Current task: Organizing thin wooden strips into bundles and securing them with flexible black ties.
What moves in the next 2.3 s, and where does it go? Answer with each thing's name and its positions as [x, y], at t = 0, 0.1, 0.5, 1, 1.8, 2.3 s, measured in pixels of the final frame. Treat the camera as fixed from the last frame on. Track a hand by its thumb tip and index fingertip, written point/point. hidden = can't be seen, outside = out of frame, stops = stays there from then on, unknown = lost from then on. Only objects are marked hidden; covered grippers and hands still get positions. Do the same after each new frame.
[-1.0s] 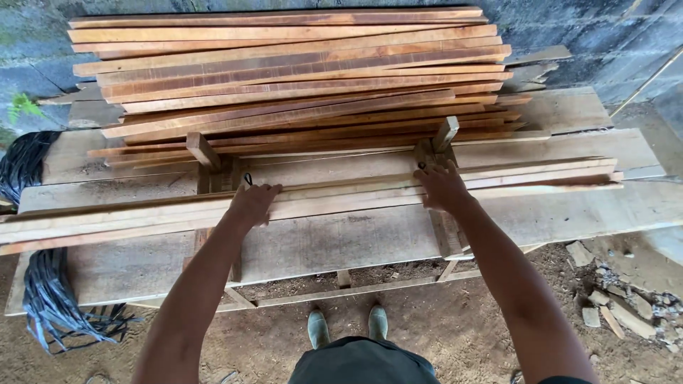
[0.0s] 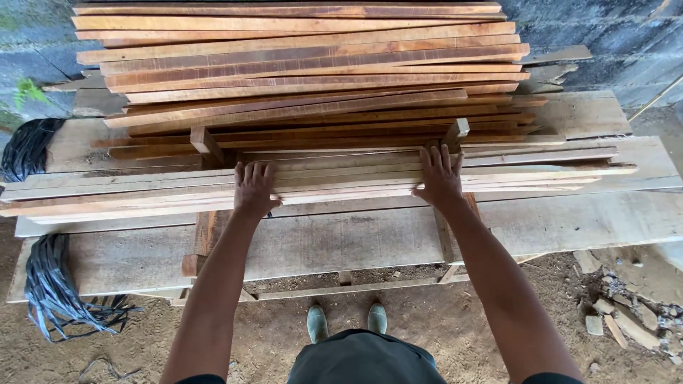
left hand: [278, 203]/[274, 165] [277, 204]/[273, 167] [274, 199]/[274, 168] [285, 197]/[277, 163] [297, 194]/[274, 170] [299, 194]/[277, 170]
right hand: [415, 194]/[422, 149] [410, 192]/[414, 150] [400, 191]/[399, 160] [397, 189]/[398, 157] [382, 189]/[402, 160] [381, 189]/[404, 163]

